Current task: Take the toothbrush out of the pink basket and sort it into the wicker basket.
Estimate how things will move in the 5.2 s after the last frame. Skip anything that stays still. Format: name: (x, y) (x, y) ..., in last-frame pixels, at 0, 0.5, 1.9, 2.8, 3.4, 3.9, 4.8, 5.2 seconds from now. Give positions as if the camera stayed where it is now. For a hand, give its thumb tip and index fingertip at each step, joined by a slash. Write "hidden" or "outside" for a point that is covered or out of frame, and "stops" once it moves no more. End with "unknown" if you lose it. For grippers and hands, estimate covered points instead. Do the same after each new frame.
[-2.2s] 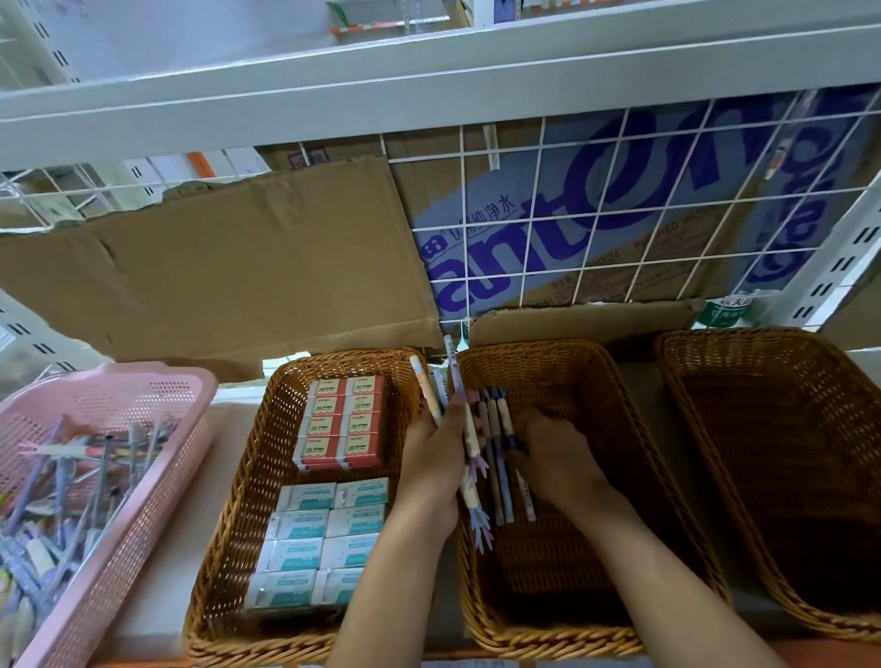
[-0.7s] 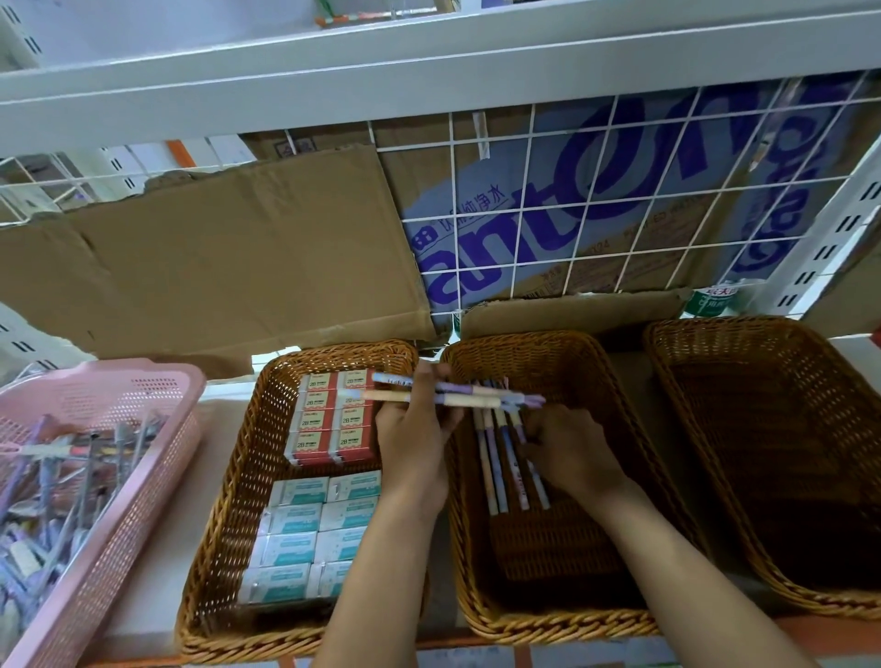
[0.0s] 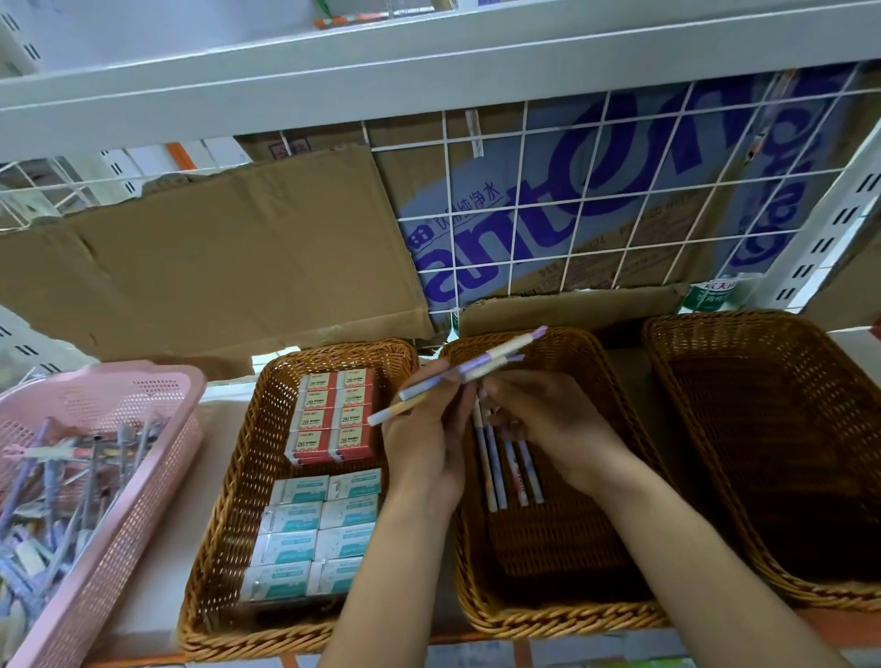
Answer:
small bunch of pastel toothbrushes: (457, 375) (450, 362) (517, 427) hidden hidden hidden hidden hidden
cream toothbrush with purple tip: (447, 387) (547, 405) (550, 437) hidden hidden hidden hidden hidden
bunch of mostly blue toothbrushes: hidden hidden hidden hidden (35, 606) (16, 617) (76, 463) (421, 438)
yellow, pink and cream toothbrush: hidden hidden hidden hidden hidden hidden (57, 468) (459, 453)
left hand: (459, 375)/(453, 362) (444, 366)/(443, 356) (535, 463)/(534, 420) (308, 450)/(315, 428) (87, 541)/(68, 544) (20, 552)/(18, 546) (98, 419)/(134, 413) (438, 406)/(454, 394)
right hand: (487, 379)/(470, 380) (544, 376)/(535, 383) (535, 406)/(542, 398) (323, 439)/(311, 431) (90, 488)/(97, 461) (96, 485)/(85, 486) (116, 449)/(101, 438) (470, 452)/(463, 425)

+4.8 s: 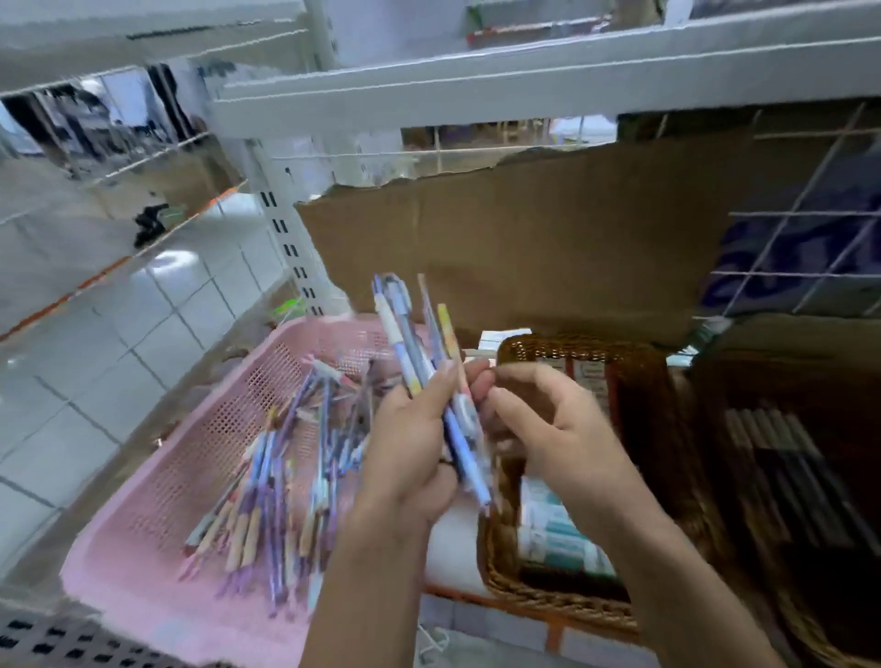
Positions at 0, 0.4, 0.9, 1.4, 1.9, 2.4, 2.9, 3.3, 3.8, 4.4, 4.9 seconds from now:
bunch of mostly blue toothbrushes: (434, 393) (761, 445) outside outside (803, 445) (806, 452) (826, 446) outside outside outside outside
yellow, pink and cream toothbrush: (464, 393) (865, 471) outside outside outside (864, 481) outside outside outside hidden hidden
left hand: (456, 358)/(483, 359) (801, 415)/(795, 406) outside outside (814, 432)/(846, 439) (820, 443)/(839, 448) (851, 424)/(880, 432) outside outside outside outside
right hand: (487, 387)/(476, 375) outside outside outside (859, 439)/(842, 446) (828, 437)/(825, 451) (870, 419)/(843, 397) outside outside outside outside

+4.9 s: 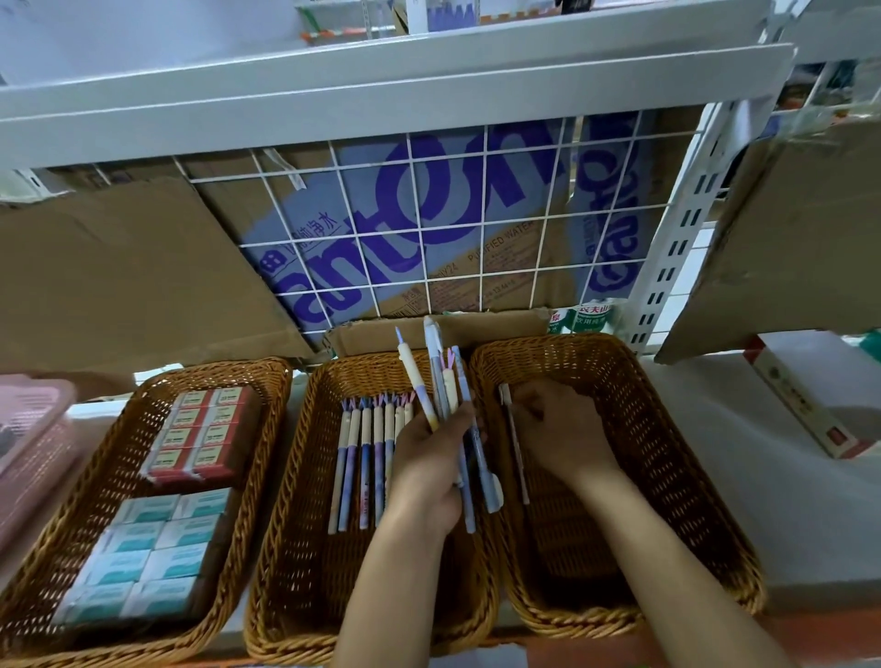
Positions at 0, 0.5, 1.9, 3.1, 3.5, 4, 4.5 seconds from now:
bunch of mostly blue toothbrushes: (449, 427) (427, 418) (430, 399) (348, 415) (406, 398) (453, 392) (462, 393)
blue round-headed toothbrush: (478, 432) (461, 426) (526, 443) stops
blue and cream toothbrush with pink tip: (458, 434) (438, 436) (467, 413) (422, 459) hidden hidden hidden
pale blue round-headed toothbrush: hidden hidden hidden (365, 421) (431, 406) (540, 406) (540, 432)
left hand: (469, 402)/(476, 397) (448, 394)/(461, 402) (461, 389)/(466, 399) (371, 399)/(377, 422) (435, 390)/(441, 387) (468, 381)/(491, 386) (474, 391)/(497, 390)
right hand: (515, 400)/(509, 398) (461, 420)/(449, 397) (457, 413)/(459, 403) (407, 422)/(404, 430) (438, 407)/(421, 412) (536, 414)/(528, 411) (533, 416)/(535, 418)

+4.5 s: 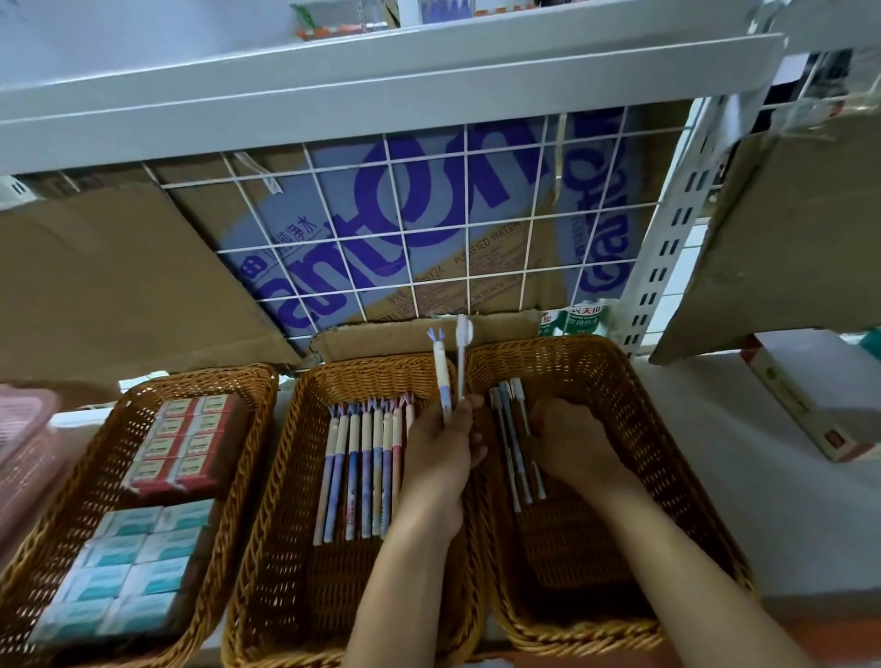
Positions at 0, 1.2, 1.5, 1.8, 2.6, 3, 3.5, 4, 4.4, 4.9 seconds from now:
bunch of mostly blue toothbrushes: (449, 399) (418, 427) hidden hidden hidden hidden hidden hidden hidden hidden
white round-headed toothbrush: (461, 379) (540, 443) stops
bunch of mixed pastel toothbrushes: hidden hidden hidden hidden outside outside outside outside (80, 421) (365, 420)
bright blue and pink toothbrush: hidden hidden hidden hidden hidden hidden hidden outside (151, 442) (405, 417)
gray round-headed toothbrush: hidden hidden hidden hidden hidden hidden hidden hidden outside (339, 407)
purple round-headed toothbrush: hidden hidden hidden hidden hidden hidden hidden outside (74, 376) (360, 378)
left hand: (462, 397)/(485, 396) (415, 405)/(414, 412) (416, 429)/(407, 429) (371, 420)/(370, 408) outside outside outside outside (82, 409)/(118, 422) (377, 396)/(391, 388)
right hand: (524, 421)/(526, 422) (499, 398)/(507, 398) (449, 414)/(450, 403) (407, 410)/(405, 401) outside outside outside outside (72, 408)/(64, 416) (380, 406)/(373, 393)

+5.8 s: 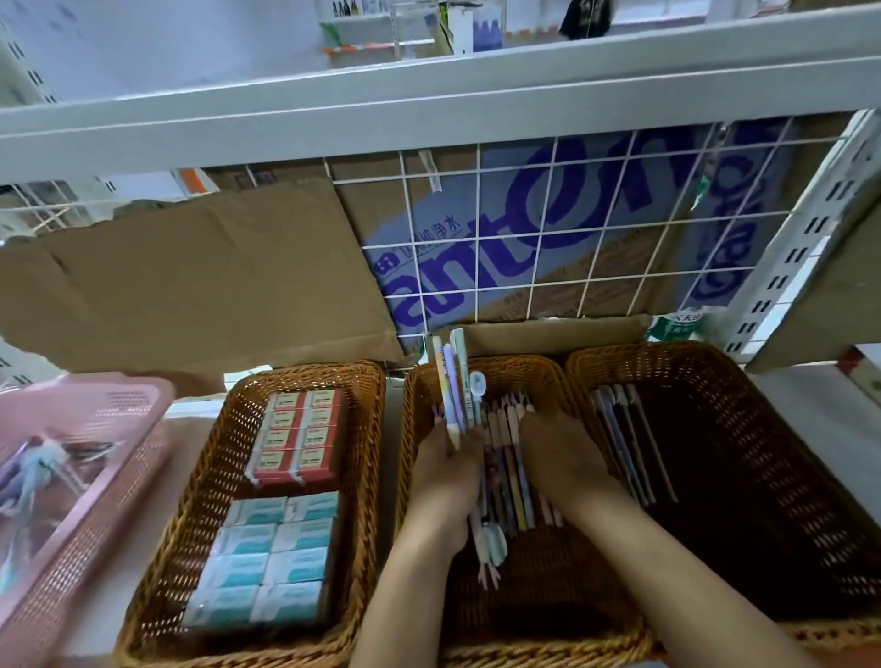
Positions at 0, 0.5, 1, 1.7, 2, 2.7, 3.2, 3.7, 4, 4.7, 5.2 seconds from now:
bunch of mixed pastel toothbrushes: (465, 441) (507, 432) (603, 423) (614, 434) (616, 437) (605, 405) (600, 404) (598, 422) (606, 415) (579, 383) (501, 398)
bright blue and pink toothbrush: (542, 461) (537, 445) (531, 429) (531, 429) (531, 429) hidden hidden hidden hidden hidden hidden
gray round-headed toothbrush: (480, 434) (551, 433) (714, 429) (754, 435) (754, 435) (754, 435) (754, 435) (754, 435) (754, 435) hidden hidden
pale green round-headed toothbrush: hidden hidden hidden (658, 388) (699, 380) (685, 442) stops
mint round-headed toothbrush: (483, 489) (524, 489) (620, 477) (630, 472) (631, 469) (659, 403) (670, 366) (703, 426) (698, 443) (710, 444) (710, 444)
yellow, pink and cream toothbrush: hidden hidden hidden hidden hidden (654, 427) (661, 441) (637, 471) (640, 457) (674, 401) (625, 351)
purple round-headed toothbrush: (456, 402) (501, 377) (559, 383) (637, 391) (624, 393) (584, 391) (583, 395) (596, 395) (603, 395) (581, 377) (509, 392)
left hand: (478, 421)/(493, 413) (533, 404)/(542, 401) (622, 396)/(632, 402) (654, 416)/(658, 415) (647, 408)/(655, 414) (604, 374)/(631, 367) (610, 370)/(624, 374) (607, 381)/(616, 380) (618, 389)/(629, 379) (602, 372)/(614, 358) (512, 377)/(518, 377)
right hand: (533, 426)/(524, 430) (534, 427)/(527, 405) (654, 411)/(666, 436) (658, 382)/(637, 389) (692, 368)/(685, 381) (687, 417)/(688, 417) (660, 375)/(653, 357) (687, 396)/(693, 397) (691, 393)/(684, 393) (677, 375)/(661, 395) (613, 335)/(597, 345)

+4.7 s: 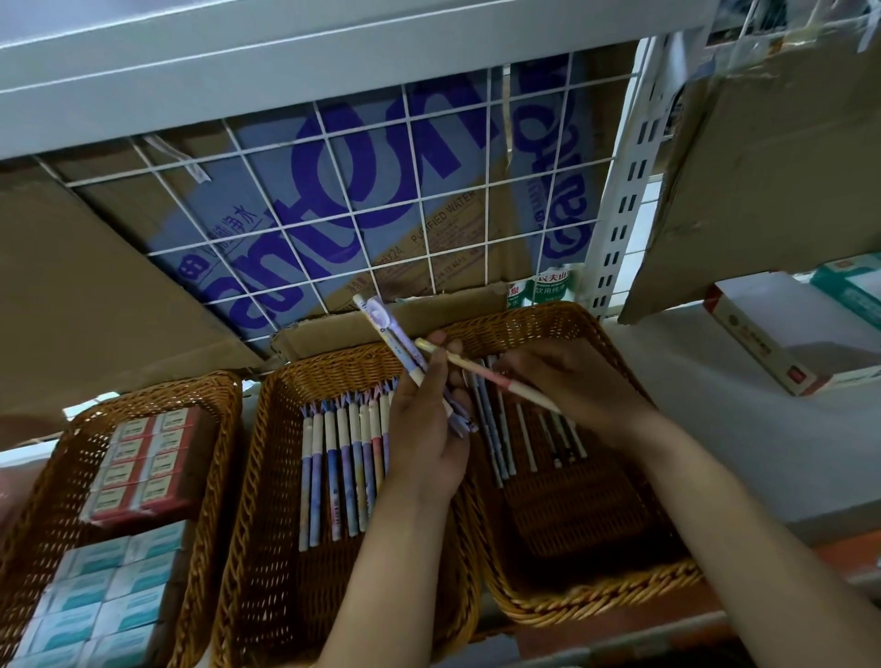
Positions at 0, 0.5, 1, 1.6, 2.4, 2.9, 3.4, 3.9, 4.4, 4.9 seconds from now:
bunch of mixed pastel toothbrushes: (416, 369) (341, 396) (229, 432) (275, 420) (313, 457) hidden hidden hidden hidden hidden
yellow, pink and cream toothbrush: (496, 377) (444, 332) (305, 470) (301, 477) (296, 487) (296, 487) (296, 487) hidden hidden hidden
purple round-headed toothbrush: (417, 362) (349, 388) (241, 423) (300, 413) (385, 400) (516, 390) hidden hidden hidden hidden
left hand: (440, 354)/(447, 338) (348, 373)/(361, 370) (240, 431)/(244, 413) (289, 416)/(301, 406) (308, 436)/(333, 417) (462, 385)/(473, 347) (539, 440)/(537, 386) (368, 415)/(370, 363) outside outside
right hand: (506, 347)/(491, 371) (445, 314)/(428, 327) (293, 449)/(307, 444) (295, 400)/(285, 404) (379, 372)/(367, 376) (498, 355)/(500, 358) (567, 345)/(553, 347) (384, 407)/(374, 389) outside outside

